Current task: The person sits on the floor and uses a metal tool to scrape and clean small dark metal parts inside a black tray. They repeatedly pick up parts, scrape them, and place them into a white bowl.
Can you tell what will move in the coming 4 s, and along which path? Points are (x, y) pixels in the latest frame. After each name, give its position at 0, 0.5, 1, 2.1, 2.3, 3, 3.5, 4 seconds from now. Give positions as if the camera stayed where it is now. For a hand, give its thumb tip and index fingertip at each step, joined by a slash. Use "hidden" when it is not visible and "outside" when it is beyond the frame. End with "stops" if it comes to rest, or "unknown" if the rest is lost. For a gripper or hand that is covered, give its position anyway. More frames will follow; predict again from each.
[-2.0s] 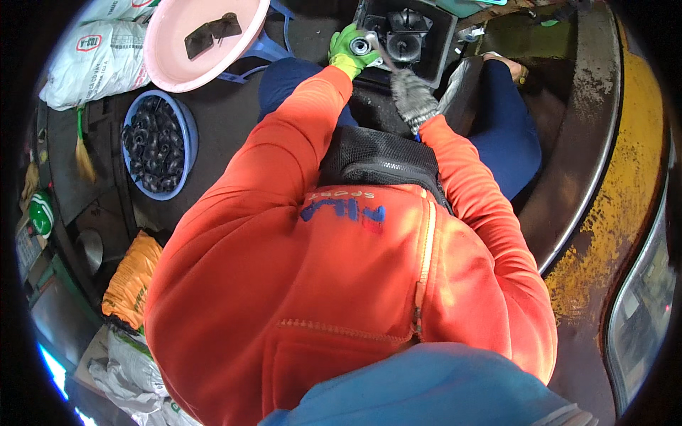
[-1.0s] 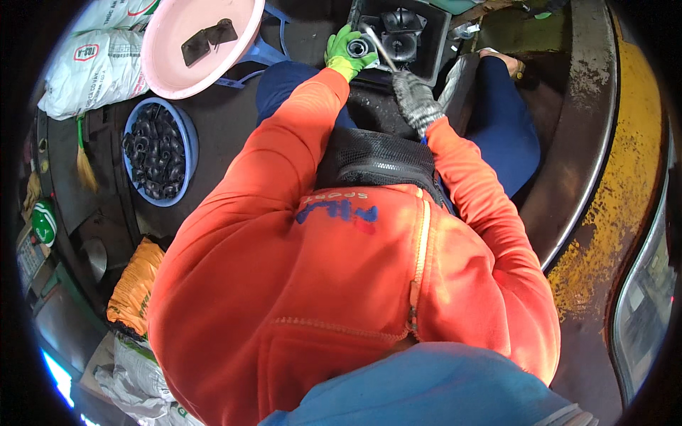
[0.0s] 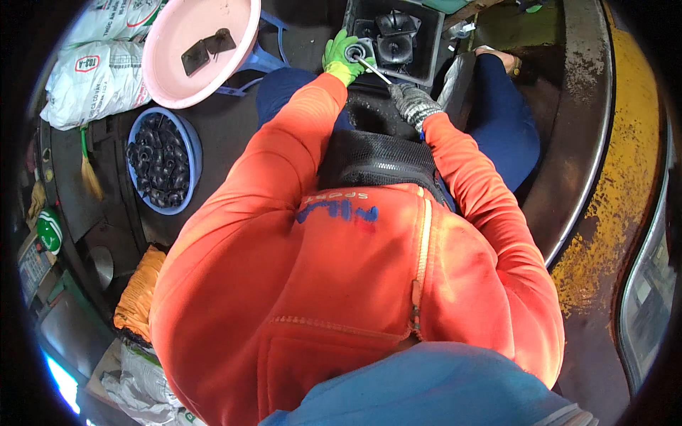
bent metal rod tool: (376, 72) (441, 43) (465, 47) (376, 56) (375, 64) (374, 53) (378, 65) (380, 47)
black square-flanged horn part: (357, 52) (331, 11) outside hidden hidden hidden hidden hidden
left hand: (370, 65)/(355, 43) (353, 16)/(332, 4) (384, 15)/(373, 6) (363, 63)/(348, 36) (370, 61)/(358, 41) (371, 61)/(360, 43) stops
right hand: (391, 89)/(394, 89) (446, 76)/(440, 72) (462, 71)/(454, 72) (386, 83)/(388, 77) (387, 85)/(392, 78) (387, 79)/(385, 76) (391, 77)/(391, 77) (390, 78)/(392, 82)

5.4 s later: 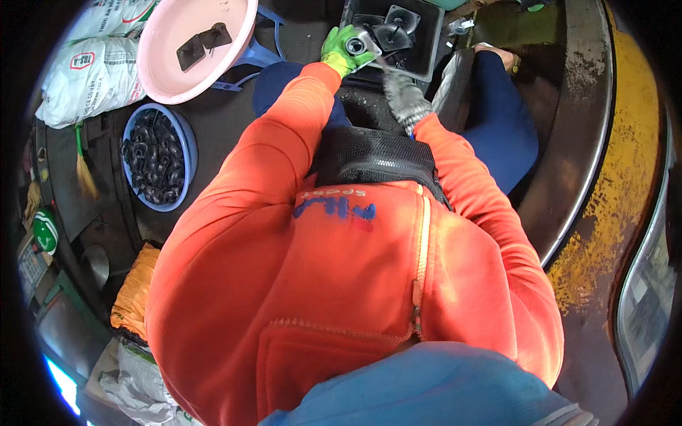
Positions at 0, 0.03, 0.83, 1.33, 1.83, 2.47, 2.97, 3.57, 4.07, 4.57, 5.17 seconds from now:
bent metal rod tool: (377, 56) (372, 68) (370, 58) (387, 49) (392, 41) (372, 62) (481, 48) (442, 41) (365, 56) (389, 35) (384, 24)
black square-flanged horn part: (357, 46) (358, 46) (359, 44) (357, 43) (358, 44) (358, 44) outside hidden hidden hidden hidden
black square-flanged horn part: (392, 38) (392, 38) (392, 38) (392, 38) (392, 38) (392, 38) (392, 38) (397, 36) (349, 44) (354, 40) (355, 41)
left hand: (372, 57)/(362, 36) (372, 58)/(363, 37) (370, 58)/(361, 34) (371, 56)/(361, 31) (373, 57)/(360, 32) (370, 59)/(360, 35) outside (390, 32)/(387, 28) (337, 53)/(328, 35) (366, 53)/(353, 31) (366, 55)/(355, 31)
right hand: (386, 81)/(386, 80) (384, 83)/(385, 84) (377, 75)/(378, 88) (397, 70)/(393, 77) (391, 70)/(394, 71) (383, 82)/(385, 81) (472, 77)/(463, 83) (441, 83)/(438, 72) (376, 74)/(380, 73) (388, 70)/(389, 66) (385, 71)/(386, 63)

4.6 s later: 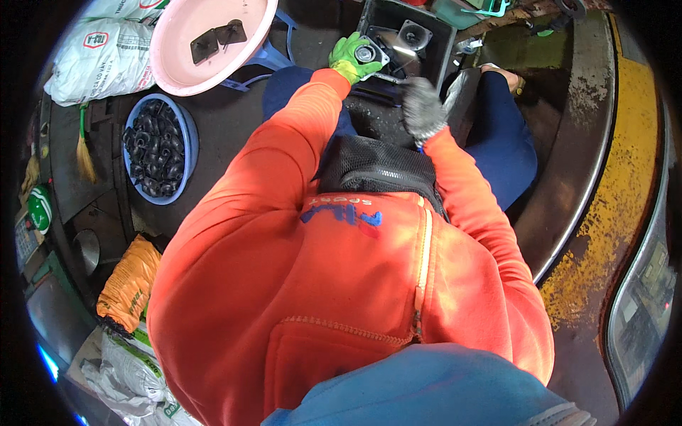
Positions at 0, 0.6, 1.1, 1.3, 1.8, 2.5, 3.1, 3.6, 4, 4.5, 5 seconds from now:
bent metal rod tool: (402, 53) (399, 42) (383, 73) (388, 63) (398, 54) (382, 65) (385, 78) (490, 73) (482, 71) (432, 57) (386, 50)
black square-flanged horn part: (367, 54) (367, 56) (366, 56) (365, 55) (367, 56) (366, 57) (369, 58) outside hidden hidden hidden
black square-flanged horn part: hidden hidden hidden hidden hidden (382, 37) (382, 37) (382, 37) (386, 43) (433, 51) (365, 52)
left hand: (377, 68)/(366, 45) (376, 70)/(368, 46) (379, 69)/(367, 44) (378, 71)/(368, 46) (376, 72)/(367, 45) (378, 74)/(366, 46) (378, 75)/(366, 46) outside (384, 39)/(385, 30) (421, 76)/(432, 69) (379, 59)/(368, 44)
right hand: (399, 87)/(399, 84) (395, 88)/(397, 80) (395, 88)/(398, 92) (394, 89)/(396, 85) (396, 93)/(395, 92) (389, 92)/(389, 96) (398, 91)/(397, 92) (478, 96)/(470, 95) (475, 96)/(468, 95) (437, 64)/(427, 61) (398, 78)/(397, 75)

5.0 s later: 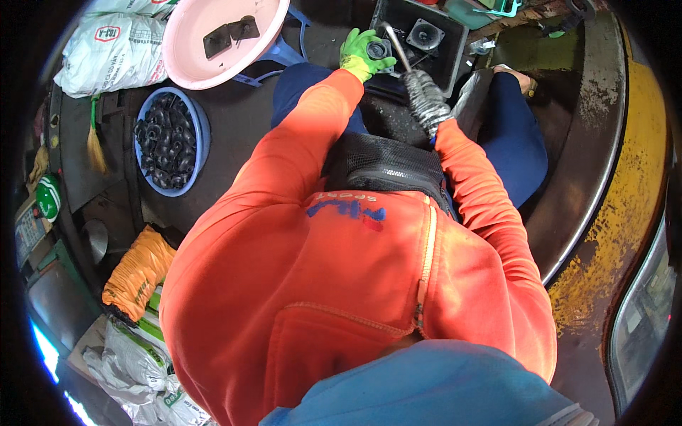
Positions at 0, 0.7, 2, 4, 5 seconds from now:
bent metal rod tool: (399, 48) (409, 38) (391, 70) (468, 62) (398, 58)
black square-flanged horn part: (424, 35) (424, 35) (424, 35) (422, 45) (372, 50)
left hand: (392, 57)/(380, 42) (393, 62)/(383, 45) (393, 65)/(377, 39) (423, 40)/(416, 32) (385, 63)/(374, 41)
right hand: (410, 76)/(409, 74) (415, 82)/(417, 77) (402, 88)/(405, 90) (461, 76)/(456, 85) (411, 90)/(407, 83)

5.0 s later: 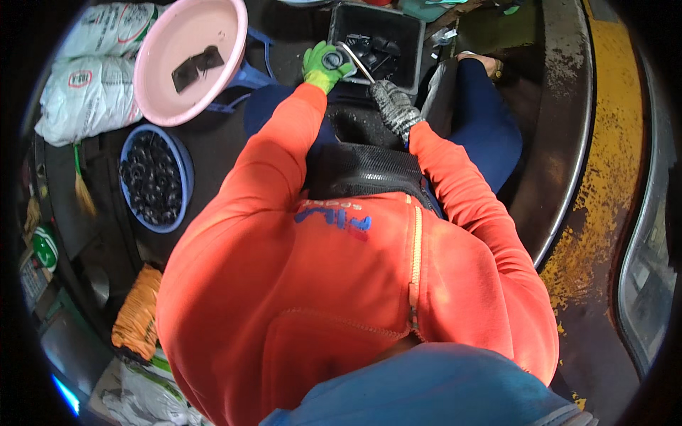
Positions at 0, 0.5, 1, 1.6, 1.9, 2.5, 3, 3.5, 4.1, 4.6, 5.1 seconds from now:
bent metal rod tool: (359, 64) (356, 67) (358, 53) (358, 60) (364, 58) (359, 72) (361, 72) (361, 76) (462, 58) (448, 61) (357, 64)
black square-flanged horn part: hidden hidden hidden hidden hidden hidden hidden (365, 56) (365, 56) (374, 58) (337, 60)
left hand: (349, 71)/(335, 51) (355, 69)/(339, 50) (352, 68)/(338, 50) (353, 64)/(339, 50) (354, 68)/(338, 48) (353, 70)/(337, 52) (352, 70)/(337, 51) (352, 72)/(337, 51) (366, 24)/(363, 9) (369, 70)/(366, 54) (348, 67)/(336, 50)
right hand: (377, 94)/(372, 87) (370, 89)/(374, 95) (375, 90)/(372, 80) (368, 91)/(372, 86) (373, 89)/(376, 90) (371, 99)/(372, 95) (375, 89)/(378, 91) (374, 90)/(378, 90) (461, 85)/(451, 82) (447, 80)/(440, 81) (373, 88)/(372, 84)

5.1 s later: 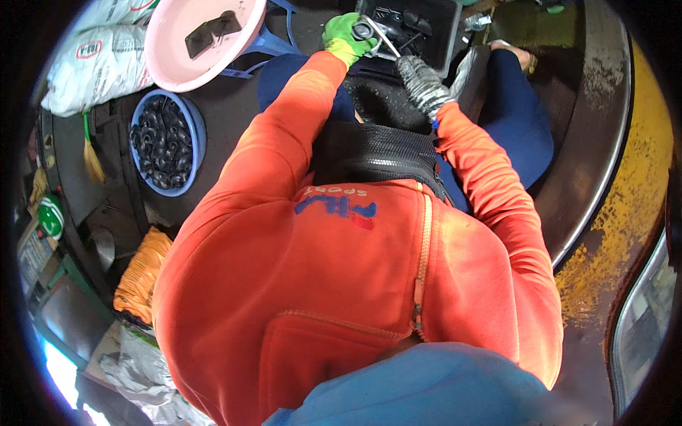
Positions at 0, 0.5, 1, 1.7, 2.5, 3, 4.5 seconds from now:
bent metal rod tool: (385, 38) (384, 51) (403, 30) (392, 40) (388, 50) (388, 53) (423, 9)
left hand: (374, 41)/(362, 22) (375, 45)/(369, 25) (376, 44)/(367, 22) (376, 48)/(368, 30) (377, 44)/(366, 23) (376, 46)/(364, 21) (402, 40)/(388, 10)
right hand: (400, 65)/(399, 61) (407, 71)/(406, 68) (407, 64)/(407, 67) (399, 69)/(406, 70) (401, 69)/(408, 69) (406, 70)/(410, 74) (412, 30)/(413, 30)

